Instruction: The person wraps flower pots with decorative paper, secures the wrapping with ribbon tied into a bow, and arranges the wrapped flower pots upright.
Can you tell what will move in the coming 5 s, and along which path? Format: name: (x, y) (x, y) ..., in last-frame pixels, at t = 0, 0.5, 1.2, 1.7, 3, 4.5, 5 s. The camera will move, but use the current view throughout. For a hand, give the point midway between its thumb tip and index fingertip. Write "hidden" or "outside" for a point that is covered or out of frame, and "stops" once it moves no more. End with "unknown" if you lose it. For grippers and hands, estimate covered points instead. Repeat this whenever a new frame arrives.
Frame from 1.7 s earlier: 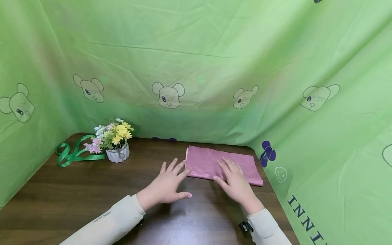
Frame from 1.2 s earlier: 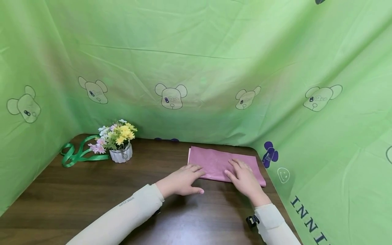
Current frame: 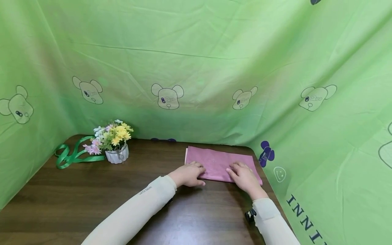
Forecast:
pink wrapping paper: (220, 165) (220, 165) (218, 166) (218, 168) (208, 180) (201, 187) (198, 190)
left hand: (209, 179) (209, 181) (207, 184) (202, 184) (192, 180) (187, 181) (185, 182)
right hand: (233, 168) (232, 172) (231, 177) (231, 182) (216, 194) (212, 181) (210, 189)

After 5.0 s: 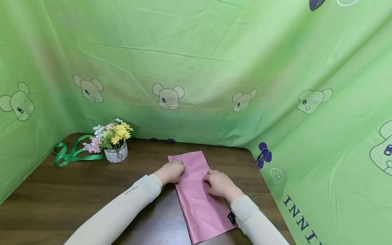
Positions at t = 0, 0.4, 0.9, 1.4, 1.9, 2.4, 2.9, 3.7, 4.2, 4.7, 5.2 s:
left hand: (184, 182) (185, 181) (183, 179) (183, 181) (181, 192) stops
right hand: (209, 189) (207, 190) (205, 195) (203, 193) (203, 194) (203, 193) (204, 192) (204, 192) (212, 182) (213, 188) (210, 180)

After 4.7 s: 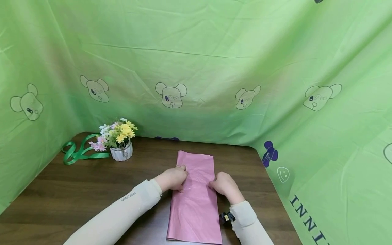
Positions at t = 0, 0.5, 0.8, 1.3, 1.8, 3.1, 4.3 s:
pink wrapping paper: (195, 190) (195, 190) (194, 190) (194, 191) (195, 191) (186, 194) (175, 189)
left hand: (187, 188) (186, 188) (186, 189) (187, 186) (199, 173) (170, 166) (139, 172)
right hand: (216, 187) (214, 179) (209, 175) (202, 177) (201, 178) (206, 189) (209, 188)

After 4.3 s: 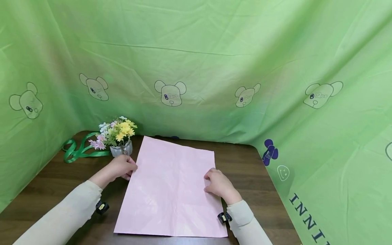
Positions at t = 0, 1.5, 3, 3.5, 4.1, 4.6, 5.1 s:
white pot of colorful flowers: (119, 137) (119, 137) (119, 137) (119, 138) (119, 138) (119, 138) (135, 133)
left hand: (138, 170) (155, 177) (148, 168) (119, 145) (126, 147) (128, 146) (141, 139)

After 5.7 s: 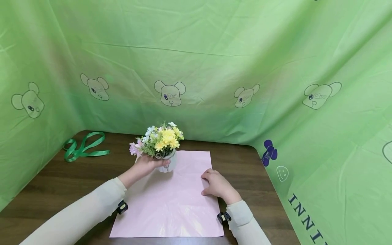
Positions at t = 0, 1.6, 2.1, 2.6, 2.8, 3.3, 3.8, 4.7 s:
white pot of colorful flowers: (161, 146) hidden hidden (175, 159) (172, 165) (174, 165) (178, 161) (180, 162)
right hand: (206, 187) (205, 188) (175, 193) (169, 176) (174, 164) (179, 156) (190, 152) (181, 154)

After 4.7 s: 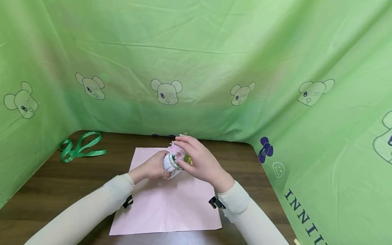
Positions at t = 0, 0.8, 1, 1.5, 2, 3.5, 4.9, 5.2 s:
white pot of colorful flowers: (178, 160) (181, 165) (181, 166) (186, 167) (187, 167) (195, 168) stops
left hand: (173, 167) (176, 167) (176, 168) (179, 169) (181, 169) (163, 177) (137, 170) (132, 173)
right hand: (179, 153) (177, 163) (179, 165) (183, 170) (183, 170) (189, 171) stops

